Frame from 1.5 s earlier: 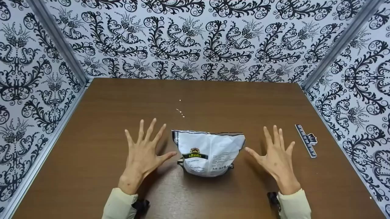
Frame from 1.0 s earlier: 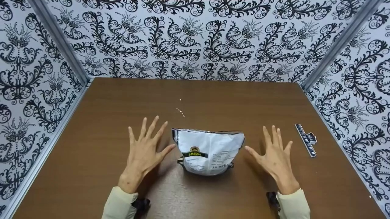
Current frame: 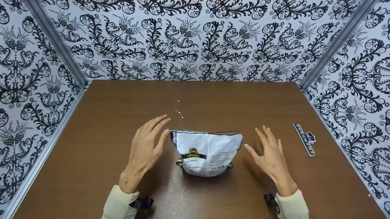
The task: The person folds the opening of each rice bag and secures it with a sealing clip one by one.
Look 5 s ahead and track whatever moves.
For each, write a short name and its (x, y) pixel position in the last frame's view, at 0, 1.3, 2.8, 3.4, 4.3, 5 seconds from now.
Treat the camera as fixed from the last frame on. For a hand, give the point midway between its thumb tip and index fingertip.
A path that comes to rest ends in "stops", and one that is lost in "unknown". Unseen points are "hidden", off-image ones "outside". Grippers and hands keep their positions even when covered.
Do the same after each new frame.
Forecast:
white rice bag: (206, 153) (206, 153) (206, 153) (212, 157) stops
left hand: (170, 126) (187, 126) (215, 137) (223, 138) stops
right hand: (252, 140) (250, 140) (240, 148) (238, 149) (239, 151) (239, 151)

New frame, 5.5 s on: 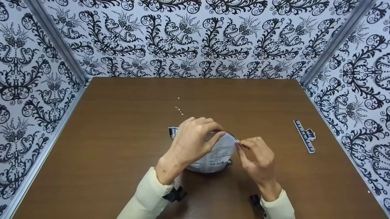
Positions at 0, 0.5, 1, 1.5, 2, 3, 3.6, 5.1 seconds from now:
right hand: (239, 146) (240, 147) (240, 148) (241, 149) (242, 147) (230, 141) (229, 141) (228, 138)

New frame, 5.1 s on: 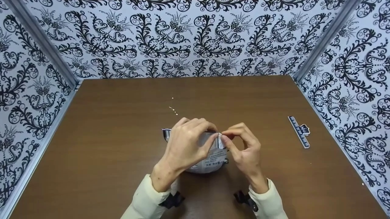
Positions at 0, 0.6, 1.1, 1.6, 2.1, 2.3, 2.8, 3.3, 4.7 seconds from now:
right hand: (223, 137) (222, 136) (223, 137) (226, 140) (227, 140) (228, 141) (229, 143) (231, 145) (234, 148)

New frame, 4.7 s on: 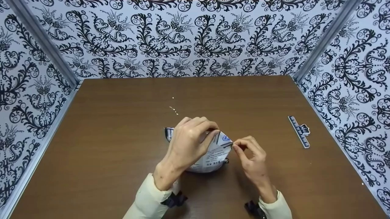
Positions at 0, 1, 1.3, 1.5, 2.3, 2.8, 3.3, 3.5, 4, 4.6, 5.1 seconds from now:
right hand: (235, 147) (235, 148) (238, 146) (244, 142) (260, 133) (264, 134) (270, 132) (273, 132) (279, 132) (287, 131) (295, 130)

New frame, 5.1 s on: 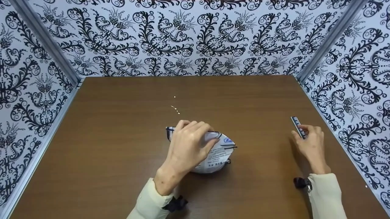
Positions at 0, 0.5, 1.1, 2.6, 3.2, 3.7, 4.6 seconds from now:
piano-pattern sealing clip: (302, 131) (302, 131) (302, 131) (301, 134) (297, 134) (295, 131) (286, 126)
right hand: (298, 131) (303, 130) (306, 130) (307, 131) (304, 130) (301, 130) (293, 126)

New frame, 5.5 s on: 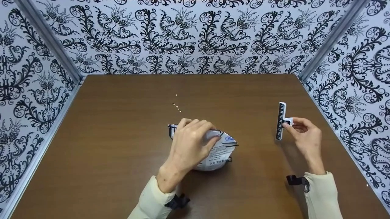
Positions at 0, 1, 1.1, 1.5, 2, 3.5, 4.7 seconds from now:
piano-pattern sealing clip: (282, 121) (269, 129) (267, 131) (262, 136) (257, 141) (248, 152) (244, 151)
right hand: (289, 124) (275, 133) (274, 135) (268, 140) (264, 146) (256, 156) (252, 154)

